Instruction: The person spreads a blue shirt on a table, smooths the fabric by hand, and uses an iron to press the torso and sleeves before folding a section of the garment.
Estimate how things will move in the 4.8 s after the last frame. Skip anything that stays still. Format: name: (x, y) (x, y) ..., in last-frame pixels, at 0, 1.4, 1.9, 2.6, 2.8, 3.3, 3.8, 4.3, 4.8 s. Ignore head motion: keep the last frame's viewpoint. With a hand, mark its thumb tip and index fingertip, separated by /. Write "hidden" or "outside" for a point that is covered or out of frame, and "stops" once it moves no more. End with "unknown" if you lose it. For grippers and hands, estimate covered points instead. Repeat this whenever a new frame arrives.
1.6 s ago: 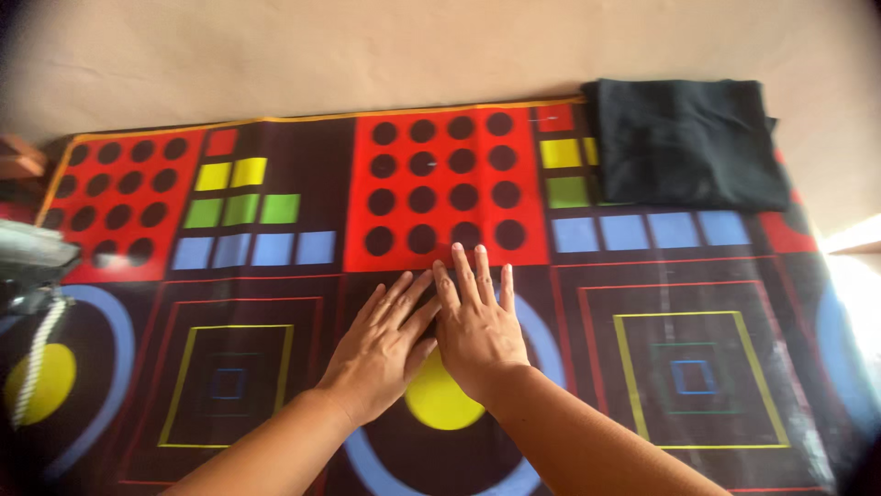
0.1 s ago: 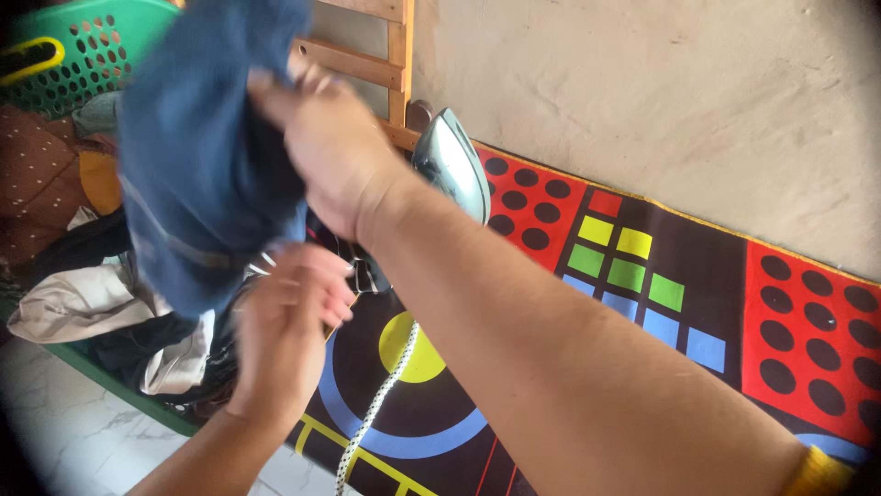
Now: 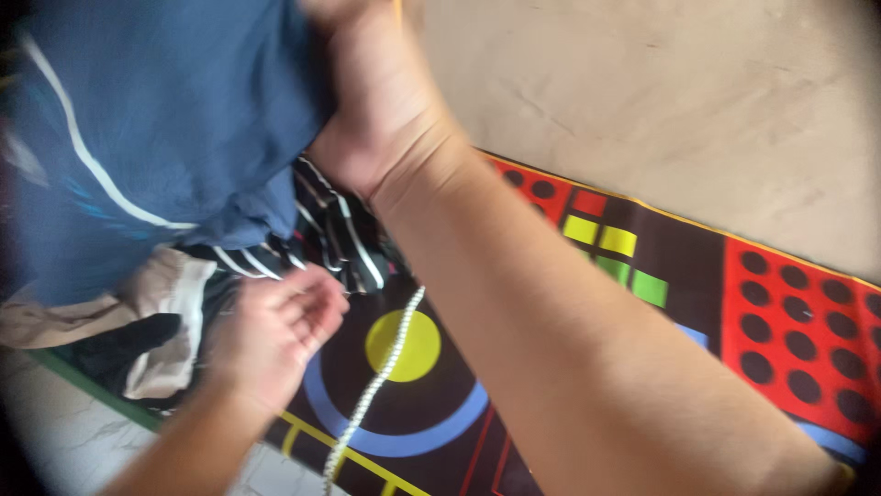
blue t-shirt: (158, 131) (590, 365) (573, 334) (639, 258) (500, 194) (563, 310) (644, 375) (548, 388) (606, 323)
left hand: (301, 251)/(315, 253) (530, 311)/(512, 279) (602, 211)/(601, 196) (476, 220)/(466, 188) (400, 72)/(394, 50) outside (536, 324)/(563, 287) (385, 322)/(377, 313) (488, 162)/(468, 109)
right hand: outside (794, 412)/(797, 405) (574, 280)/(619, 199) (794, 185)/(777, 182) (675, 256)/(714, 205) (838, 251)/(843, 225) (787, 365)/(764, 348) (755, 385)/(830, 393) (812, 292)/outside

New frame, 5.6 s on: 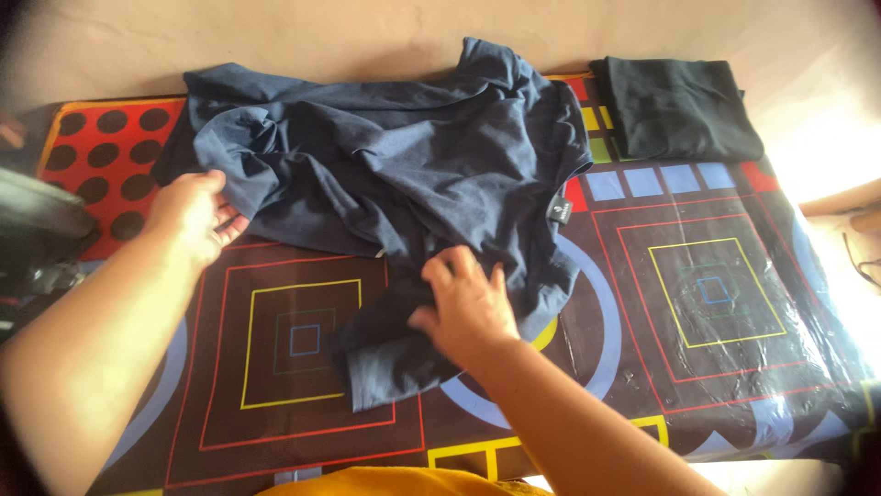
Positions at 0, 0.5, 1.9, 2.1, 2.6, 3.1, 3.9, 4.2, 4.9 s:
blue t-shirt: (406, 186) (381, 177) (376, 251) (377, 244) (351, 272) (362, 306) (359, 208) (356, 208) (384, 217)
left hand: (223, 172)/(227, 173) (136, 280)/(131, 271) (106, 334)/(95, 307) (216, 252)/(211, 232) (169, 180)/(155, 164) (181, 190)/(166, 176) (212, 280)/(179, 239) (361, 312)/(356, 298) (591, 422)/(582, 405)
right hand: (418, 320)/(429, 277) (492, 243)/(491, 228) (538, 235)/(542, 236) (516, 231)/(522, 205) (526, 142)/(550, 121) (525, 138)/(540, 131) (556, 269)/(598, 226) (534, 298)/(606, 277) (585, 260)/(594, 253)

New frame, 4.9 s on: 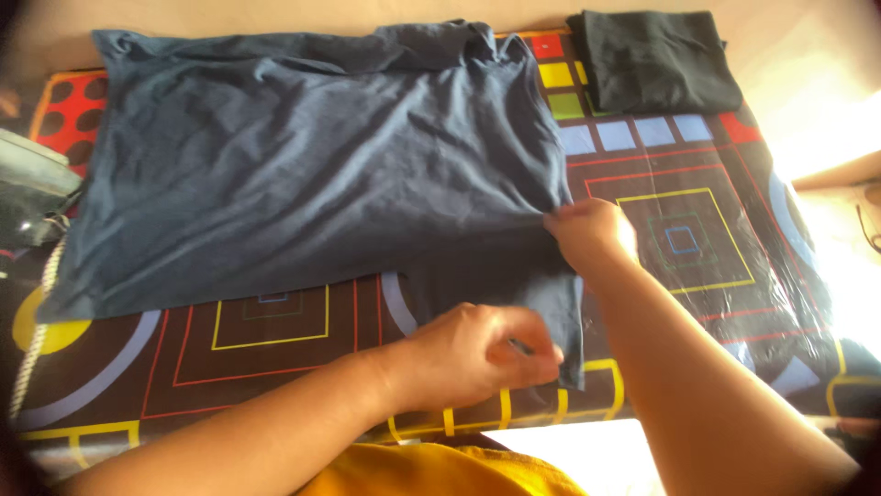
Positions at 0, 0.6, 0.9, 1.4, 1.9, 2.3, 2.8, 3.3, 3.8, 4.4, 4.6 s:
silver and black clothes iron: (30, 186) (30, 186) (30, 186) (30, 186) (30, 186) outside outside (338, 227) (139, 174) (132, 177) (57, 190)
left hand: (541, 369)/(536, 355) (165, 293)/(107, 255) (141, 243)/(114, 219) (182, 246)/(156, 203) outside outside outside (373, 210)/(341, 193) (190, 152)/(160, 175) (186, 163)/(151, 178) (125, 171)/(102, 202)
right hand: (554, 223)/(564, 216) (483, 239)/(498, 188) (494, 238)/(499, 189) (421, 227)/(431, 179) (427, 227)/(442, 184) (335, 225)/(332, 194) (394, 209)/(392, 171) (431, 226)/(454, 180) (430, 220)/(451, 172) (386, 223)/(394, 177) (386, 224)/(392, 176)

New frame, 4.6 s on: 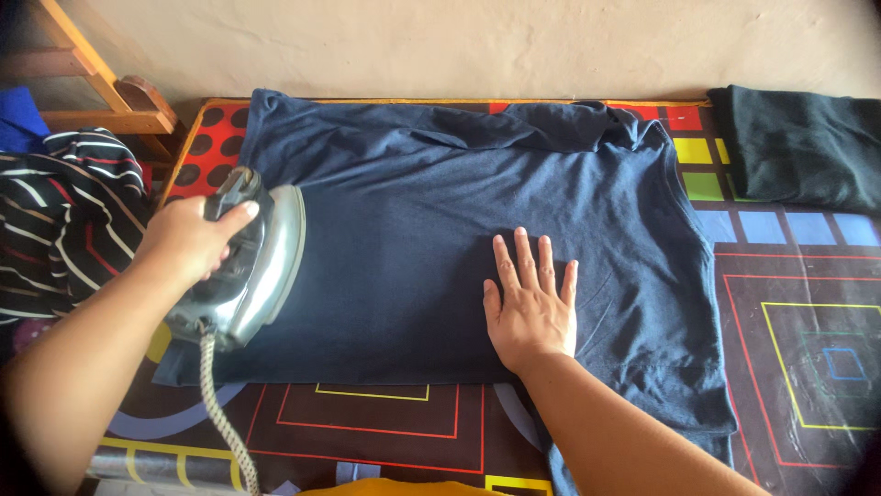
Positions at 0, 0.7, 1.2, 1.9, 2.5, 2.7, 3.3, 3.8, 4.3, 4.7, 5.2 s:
silver and black clothes iron: (248, 262) (233, 290) (205, 267) (258, 254) (202, 267) (219, 267) (243, 236) (231, 222) (282, 214) (326, 269) (377, 275)
left hand: (262, 211)/(236, 235) (234, 235)/(206, 264) (209, 211)/(178, 254) (263, 200)/(227, 215) (204, 207)/(155, 233) (221, 221)/(188, 241) (244, 177)/(220, 221) (216, 165)/(209, 199) (281, 158)/(266, 188) (322, 215)/(305, 241) (384, 223)/(364, 250)
right hand: (490, 285)/(501, 237) (490, 286)/(501, 238) (492, 285)/(503, 237) (534, 278)/(546, 232) (537, 279)/(549, 236) (541, 284)/(552, 239) (543, 282)/(553, 236) (543, 282)/(553, 234) (540, 282)/(552, 236) (571, 288)/(589, 246) (588, 303)/(603, 254)

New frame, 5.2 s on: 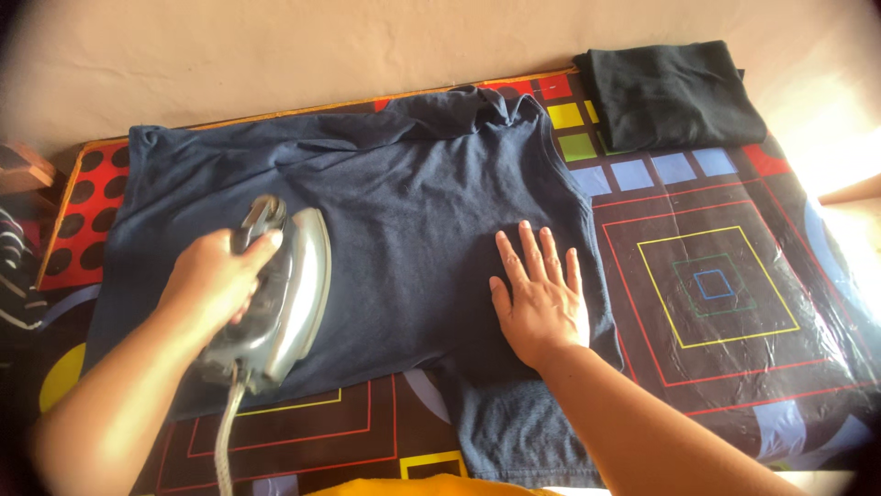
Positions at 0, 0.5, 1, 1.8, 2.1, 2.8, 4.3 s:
silver and black clothes iron: (278, 292) (299, 291) (330, 242) (278, 315) (162, 349) (238, 315) (421, 205)
left hand: (278, 240)/(264, 269) (305, 227)/(284, 262) (337, 182)/(310, 220) (278, 263)/(246, 289) (150, 290)/(115, 334) (230, 300)/(199, 297) (446, 155)/(404, 173)
right hand: (494, 282)/(501, 232) (510, 276)/(525, 230) (521, 278)/(533, 228) (524, 281)/(537, 232) (523, 283)/(536, 233) (506, 290)/(524, 239) (533, 308)/(552, 246)

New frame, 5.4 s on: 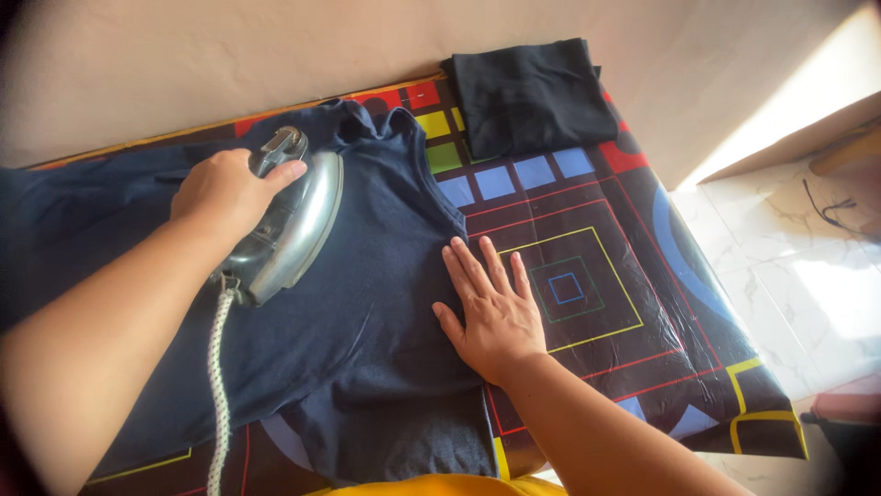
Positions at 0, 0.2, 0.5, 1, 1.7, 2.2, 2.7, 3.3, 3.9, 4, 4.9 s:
silver and black clothes iron: (285, 223) (234, 281) (133, 303) (150, 289) outside (58, 341) (101, 345) (185, 330) (275, 332) (271, 307) (272, 298)
left hand: (302, 167)/(255, 189) (244, 229)/(199, 251) (126, 242)/(92, 281) (131, 242)/(127, 258) outside (48, 293)/(22, 299) (97, 306)/(71, 283) (180, 303)/(170, 286) (282, 321)/(263, 295) (278, 289)/(249, 276) (283, 253)/(258, 268)
right hand: (437, 307)/(451, 247) (440, 311)/(453, 250) (414, 297)/(415, 251) (277, 342)/(279, 282) (285, 336)/(281, 284) (291, 350)/(299, 285) (294, 352)/(299, 287) (380, 343)/(404, 282) (394, 352)/(433, 281) (396, 350)/(436, 281) (423, 331)/(438, 269)

